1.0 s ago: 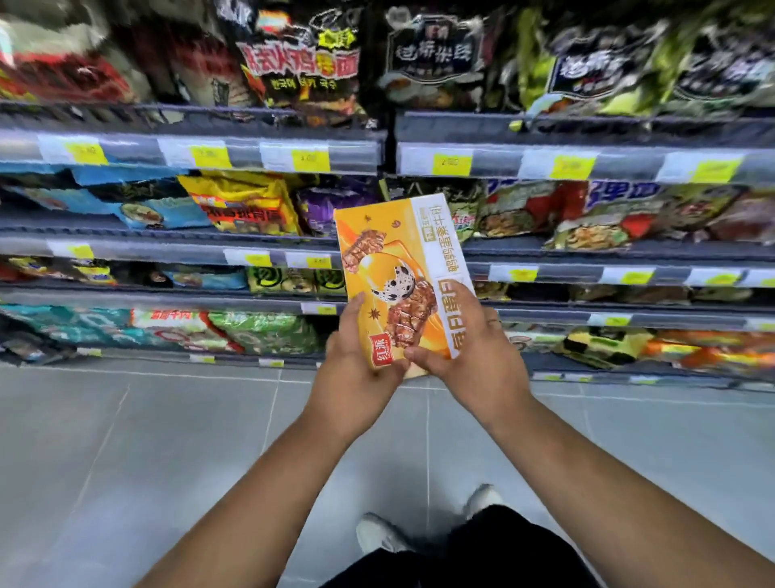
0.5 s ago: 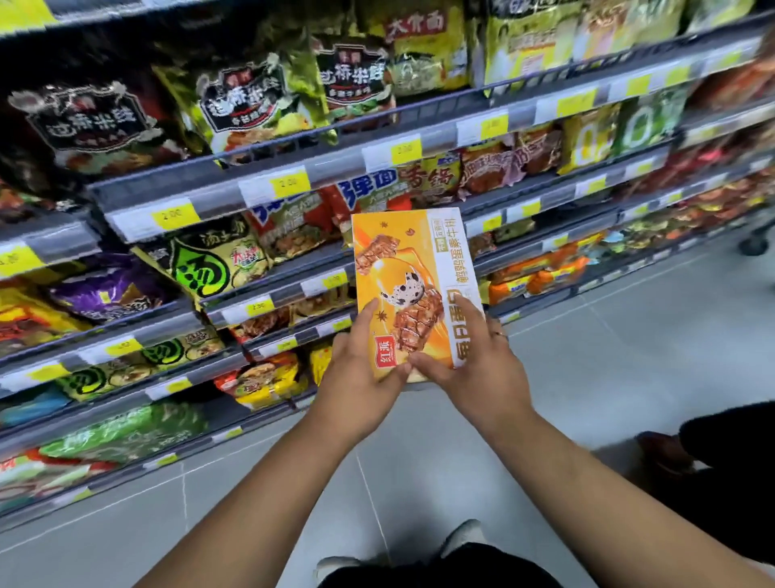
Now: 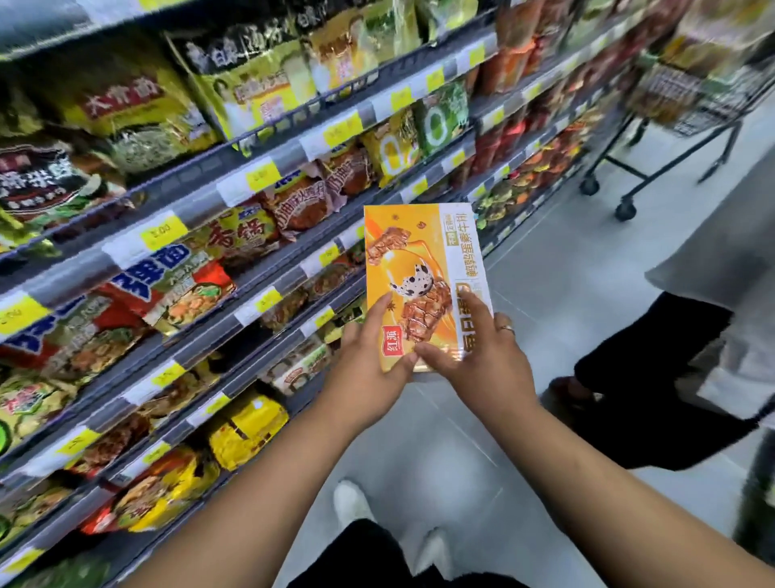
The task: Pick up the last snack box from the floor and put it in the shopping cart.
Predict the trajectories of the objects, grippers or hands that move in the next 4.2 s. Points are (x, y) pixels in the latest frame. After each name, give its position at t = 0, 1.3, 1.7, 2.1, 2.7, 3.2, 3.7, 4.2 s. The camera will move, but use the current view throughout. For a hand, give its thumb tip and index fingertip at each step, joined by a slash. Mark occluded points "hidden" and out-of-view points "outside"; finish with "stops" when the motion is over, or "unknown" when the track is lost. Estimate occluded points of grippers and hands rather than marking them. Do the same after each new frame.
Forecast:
yellow and white snack box: (425, 285) (663, 77) (708, 42) (752, 14) outside outside stops
left hand: (416, 345)/(388, 284) (634, 105)/(642, 70) (680, 62)/(690, 34) (727, 29)/(738, 3) outside outside outside outside
right hand: (419, 345)/(464, 287) (638, 102)/(687, 89) (683, 62)/(731, 53) (730, 30)/(774, 24) outside outside outside outside

